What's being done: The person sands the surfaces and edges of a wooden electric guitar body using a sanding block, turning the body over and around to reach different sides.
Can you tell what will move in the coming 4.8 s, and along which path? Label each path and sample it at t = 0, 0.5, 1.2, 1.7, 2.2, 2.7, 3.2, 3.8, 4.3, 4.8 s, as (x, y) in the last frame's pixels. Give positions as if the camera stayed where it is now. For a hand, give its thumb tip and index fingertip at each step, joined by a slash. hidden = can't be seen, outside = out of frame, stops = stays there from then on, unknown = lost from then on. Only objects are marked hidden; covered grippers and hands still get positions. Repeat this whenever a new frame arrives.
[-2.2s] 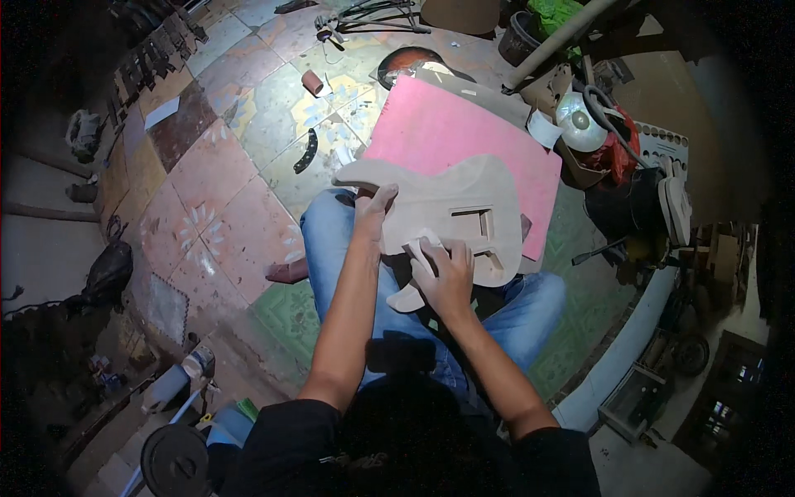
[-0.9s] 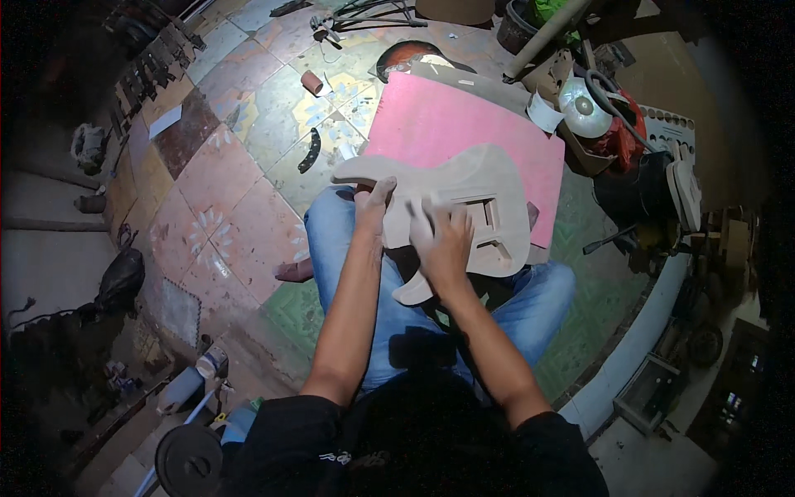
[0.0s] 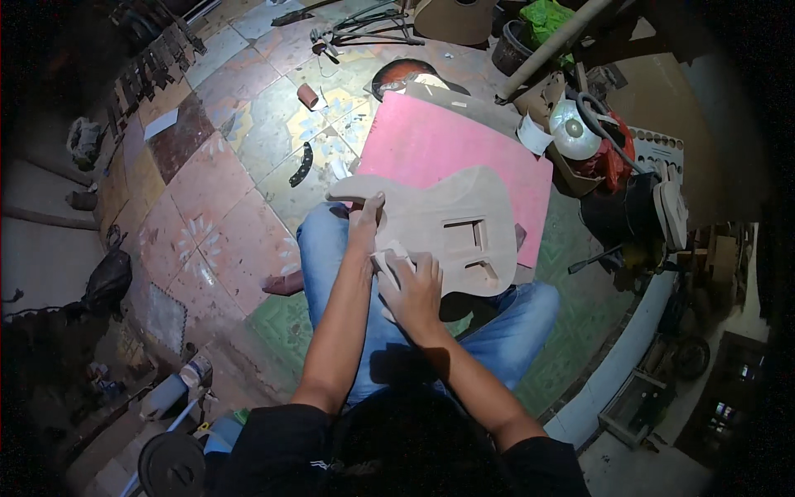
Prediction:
sanding block: (389, 262) (406, 254) (495, 291) (474, 283) stops
left hand: (382, 194)/(384, 197) (375, 190)/(381, 205) (369, 184)/(372, 186) (419, 260)/(400, 216) (397, 237)/(362, 196) (401, 246)/(374, 199) (417, 259)/(391, 208) (446, 282)/(433, 227) (444, 268)/(437, 215) (369, 177)/(358, 149)
right hand: (391, 269)/(398, 245) (400, 267)/(407, 244) (498, 285)/(506, 275) (477, 281)/(484, 267) stops

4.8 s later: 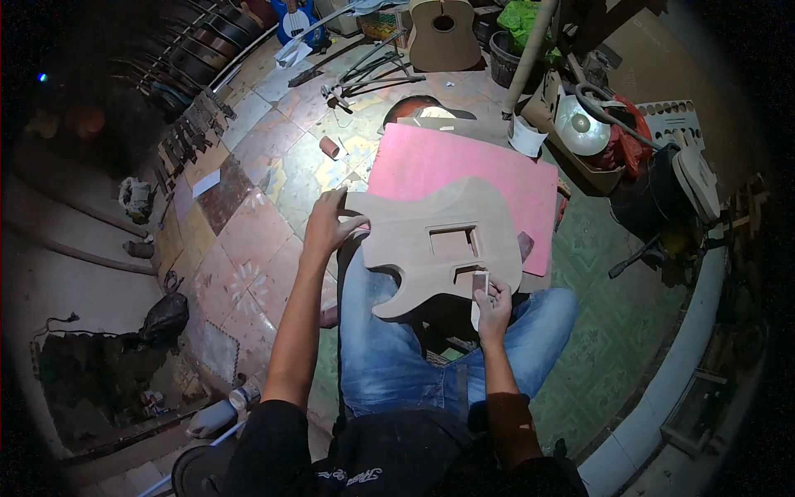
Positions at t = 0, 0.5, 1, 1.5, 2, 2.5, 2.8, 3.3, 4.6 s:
wooden electric guitar body: (437, 241) (438, 241) (433, 241) (471, 240) (515, 252) (503, 256) (500, 257) (500, 256) (451, 239)
sanding block: (478, 293) (506, 295) (529, 281) (575, 288) (464, 270) (468, 289) (459, 294) (464, 303) (483, 224)
left hand: (356, 211)/(345, 190) (353, 212)/(342, 193) (336, 198)/(322, 178) (364, 211)/(366, 209) (421, 303)/(425, 288) (437, 320)/(436, 309) (443, 331)/(438, 318) (438, 330)/(432, 320) (381, 202)/(344, 201)
right hand: (477, 292)/(488, 279) (507, 290)/(514, 282) (548, 270)/(537, 262) (593, 286)/(588, 279) (463, 289)/(484, 260) (468, 303)/(481, 277) (467, 310)/(480, 284) (467, 313)/(478, 291) (482, 233)/(502, 212)

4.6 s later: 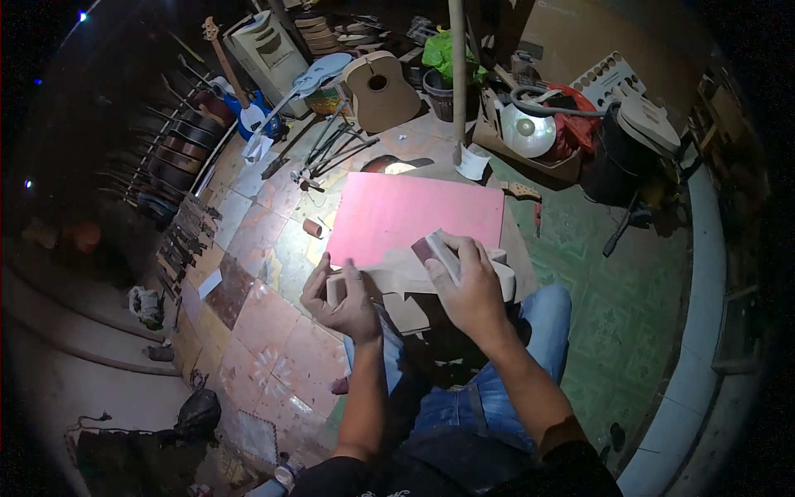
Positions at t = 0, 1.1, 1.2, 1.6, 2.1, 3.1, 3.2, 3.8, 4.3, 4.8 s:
wooden electric guitar body: (412, 276) (435, 276) (435, 276) (416, 275) (407, 279) (428, 273) (435, 268) (453, 247) stops
sanding block: (435, 255) (500, 221) (498, 219) (473, 237) (467, 248) (479, 187) (500, 163) (412, 309) (420, 310) (432, 306)
left hand: (350, 263)/(321, 270) (394, 264)/(342, 251) (395, 266)/(343, 252) (372, 246)/(323, 236) (362, 252)/(325, 244) (386, 297)/(355, 253) (382, 290)/(366, 268) (367, 279)/(382, 276) (376, 283)/(380, 279) (381, 280)/(386, 274)
right hand: (435, 262)/(449, 239) (494, 232)/(501, 207) (496, 229)/(503, 206) (470, 247)/(485, 219) (464, 261)/(486, 229) (485, 196)/(493, 174) (504, 169)/(508, 154) (413, 315)/(432, 281) (425, 309)/(438, 283) (426, 311)/(451, 286)

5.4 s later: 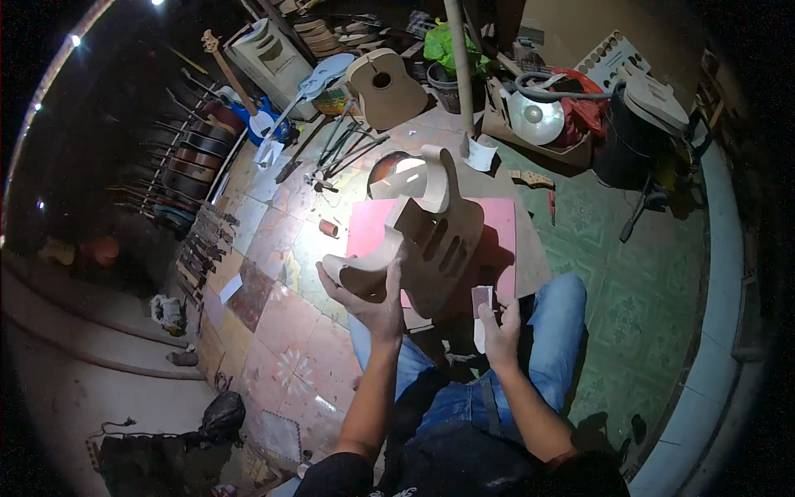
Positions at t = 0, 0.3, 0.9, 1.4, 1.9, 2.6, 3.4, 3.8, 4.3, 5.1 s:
wooden electric guitar body: (425, 242) (426, 237) (425, 235) (431, 236) (427, 239) (448, 233) (437, 248) (446, 238) (435, 248) (432, 237)
sanding block: (483, 311) (480, 322) (479, 318) (480, 319) (476, 317) (433, 294) (444, 290) (436, 295) (447, 292) (495, 320)
left hand: (389, 264)/(321, 265) (360, 259)/(308, 255) (316, 259)/(314, 250) (331, 266)/(320, 253) (333, 261)/(320, 253) (393, 276)/(402, 266) (387, 281)/(409, 267) (389, 279)/(410, 266) (381, 275)/(404, 262) (437, 276)/(428, 265)
right hand: (482, 308)/(492, 297) (478, 314)/(486, 307) (477, 311)/(484, 306) (477, 311)/(484, 306) (475, 309)/(482, 305) (435, 317)/(450, 278) (448, 288)/(445, 267) (445, 282)/(444, 256) (449, 287)/(452, 268) (494, 309)/(501, 302)

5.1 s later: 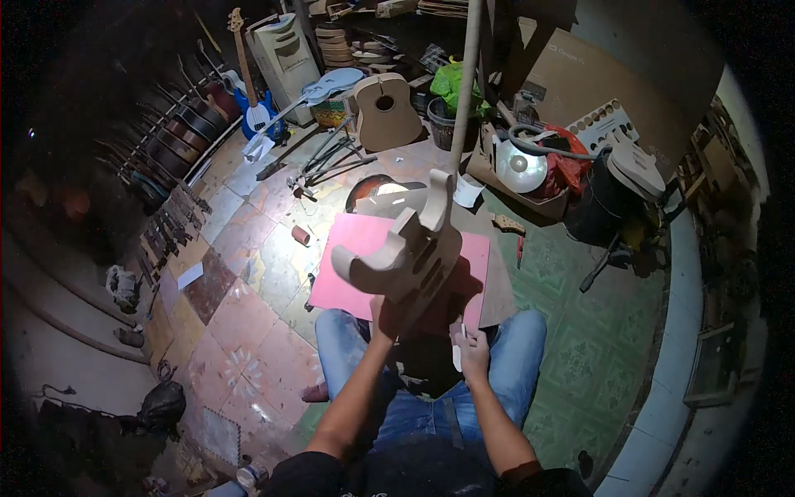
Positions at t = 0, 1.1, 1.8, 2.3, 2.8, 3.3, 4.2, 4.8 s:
wooden electric guitar body: (412, 257) (390, 258) (383, 283) (408, 289) (402, 278) (397, 281) (401, 289) (399, 290)
sanding block: (458, 344) (456, 348) (488, 311) (484, 301) stops
small brown sandpaper piece: (456, 326) (456, 326) (456, 326) (490, 296) (437, 304) (419, 269) (418, 287) (414, 280)
left hand: (412, 294)/(404, 283) (392, 294)/(387, 297) (379, 307)/(374, 310) (403, 315)/(405, 325) (425, 304)/(434, 304) (400, 278)/(389, 263) (405, 292)/(387, 263) (404, 292)/(387, 263)
right hand: (459, 334)/(465, 329) (455, 334)/(457, 334) (499, 298)/(486, 300) (495, 297)/(508, 297) (432, 306)/(436, 303) (428, 276)/(429, 272) (429, 289)/(424, 284) (431, 283)/(425, 281)

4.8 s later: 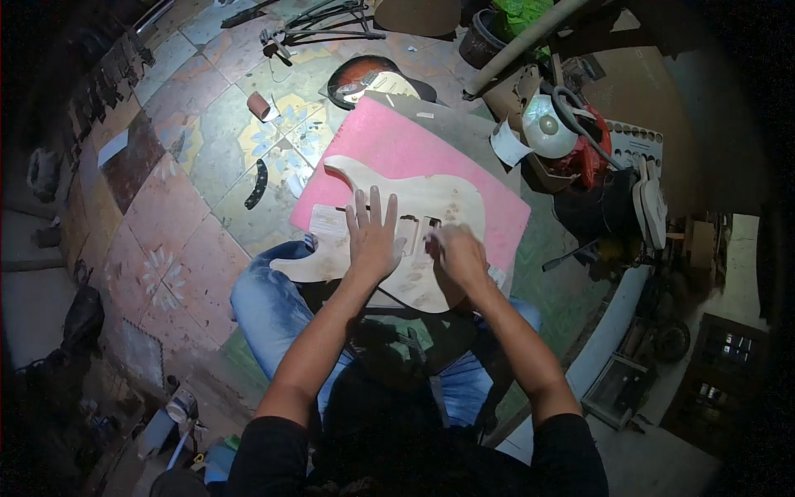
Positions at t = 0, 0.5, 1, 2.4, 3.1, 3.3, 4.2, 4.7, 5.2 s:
small brown sandpaper piece: (432, 241) (440, 238) (446, 225) (441, 241) (445, 230) (437, 238) (436, 246) (430, 260) (444, 239)
right hand: (445, 245)/(438, 237) (447, 245)/(440, 233) (445, 226)/(445, 219) (440, 241)/(445, 237) (442, 236)/(443, 230) (439, 242)/(440, 232) (444, 251)/(435, 245) (431, 256)/(427, 251) (442, 246)/(442, 244)

